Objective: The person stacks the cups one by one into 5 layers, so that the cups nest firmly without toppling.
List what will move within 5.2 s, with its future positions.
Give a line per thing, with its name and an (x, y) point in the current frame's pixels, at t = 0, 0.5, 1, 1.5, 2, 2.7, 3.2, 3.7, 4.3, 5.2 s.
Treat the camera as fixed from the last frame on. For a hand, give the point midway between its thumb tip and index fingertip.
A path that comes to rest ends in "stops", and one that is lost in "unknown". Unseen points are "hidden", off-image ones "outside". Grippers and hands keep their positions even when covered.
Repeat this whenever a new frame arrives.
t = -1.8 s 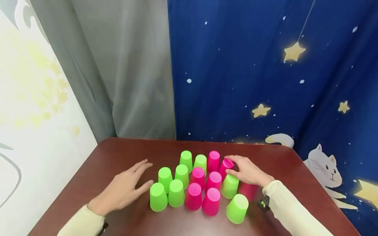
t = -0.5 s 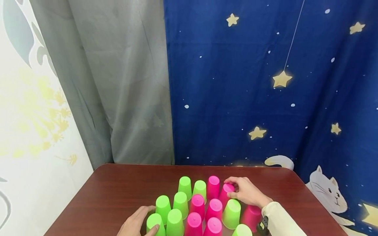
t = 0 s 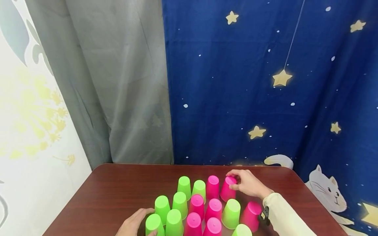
pink plastic cup: (229, 189) (230, 179) (227, 170) (221, 167) (218, 167) (215, 167) stops
green plastic cup: (155, 227) (155, 227) (155, 227) (155, 227) (155, 227) (155, 227) (151, 226) (144, 225) (141, 203) (167, 172)
left hand: (153, 222) (152, 223) (152, 223) (152, 223) (152, 223) (152, 223) (149, 223) (142, 222) (137, 197) (164, 166)
right hand: (225, 183) (226, 173) (222, 163) (217, 160) (215, 161) (212, 161) (211, 160) (218, 157) (223, 175) (240, 198)

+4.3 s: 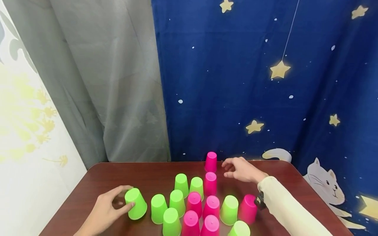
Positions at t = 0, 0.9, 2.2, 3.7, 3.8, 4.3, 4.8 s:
green plastic cup: (136, 203) (163, 171) (187, 166) (195, 163) stops
pink plastic cup: (248, 209) (248, 209) (246, 207) (245, 206) (245, 206) (245, 205) (242, 197)
left hand: (132, 197) (160, 165) (185, 160) (189, 159) (189, 157) (189, 154) (177, 159)
right hand: (220, 172) (238, 196) (244, 203) (242, 202) (242, 201) (243, 201) (239, 192)

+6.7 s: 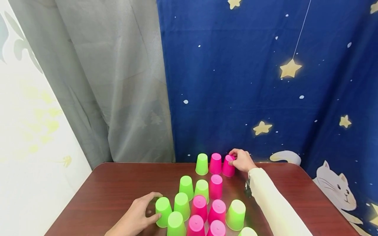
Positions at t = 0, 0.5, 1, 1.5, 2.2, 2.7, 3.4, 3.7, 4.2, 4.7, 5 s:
green plastic cup: (164, 212) (164, 212) (161, 208) (161, 196) (164, 188) (167, 184) (171, 179) (173, 177) (176, 175) (180, 173) (184, 171)
left hand: (161, 207) (160, 208) (157, 204) (156, 191) (160, 183) (162, 179) (166, 174) (168, 172) (172, 171) (176, 170) (179, 167)
right hand: (226, 159) (225, 158) (225, 158) (230, 158) (229, 169) (225, 190) (228, 205) (230, 207) (232, 211) stops

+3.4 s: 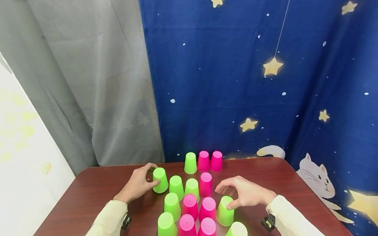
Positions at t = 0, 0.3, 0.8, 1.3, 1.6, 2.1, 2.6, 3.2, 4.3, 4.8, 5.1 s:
green plastic cup: (160, 180) (162, 177) (166, 176) (169, 174) (173, 171) (174, 168) (175, 167) stops
green plastic cup: (225, 211) (225, 211) (225, 211) (225, 211) (225, 211) (225, 211) (225, 211) (225, 211) (225, 211) (225, 200) (226, 192)
left hand: (155, 175) (158, 173) (161, 171) (165, 170) (168, 168) (170, 165) (171, 163) (172, 161) (153, 175) (153, 208) (157, 219)
right hand: (218, 202) (220, 204) (221, 207) (222, 207) (223, 207) (223, 206) (222, 206) (222, 207) (223, 205) (223, 196) (224, 188)

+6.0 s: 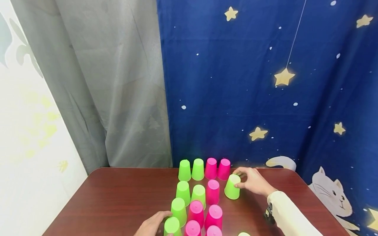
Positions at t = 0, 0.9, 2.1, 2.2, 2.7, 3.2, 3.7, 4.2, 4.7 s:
green plastic cup: (233, 187) (237, 175) (237, 172) stops
green plastic cup: (172, 228) (172, 228) (172, 228) (172, 228) (171, 229) (172, 227) (174, 224) (176, 215) (175, 191)
left hand: (171, 227) (171, 228) (169, 227) (169, 227) (168, 227) (169, 225) (172, 219) (173, 209) (170, 186)
right hand: (230, 182) (236, 170) (236, 166) (237, 166) (236, 165) (241, 164) (240, 167) (231, 179) (230, 204)

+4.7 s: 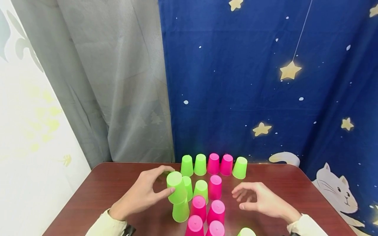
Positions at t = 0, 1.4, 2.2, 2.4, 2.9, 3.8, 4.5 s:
green plastic cup: (177, 187) (188, 161) (192, 156) (190, 154) (191, 153) (192, 151) (193, 150)
left hand: (172, 182) (185, 156) (188, 149) (187, 148) (187, 147) stops
right hand: (232, 201) (243, 235) stops

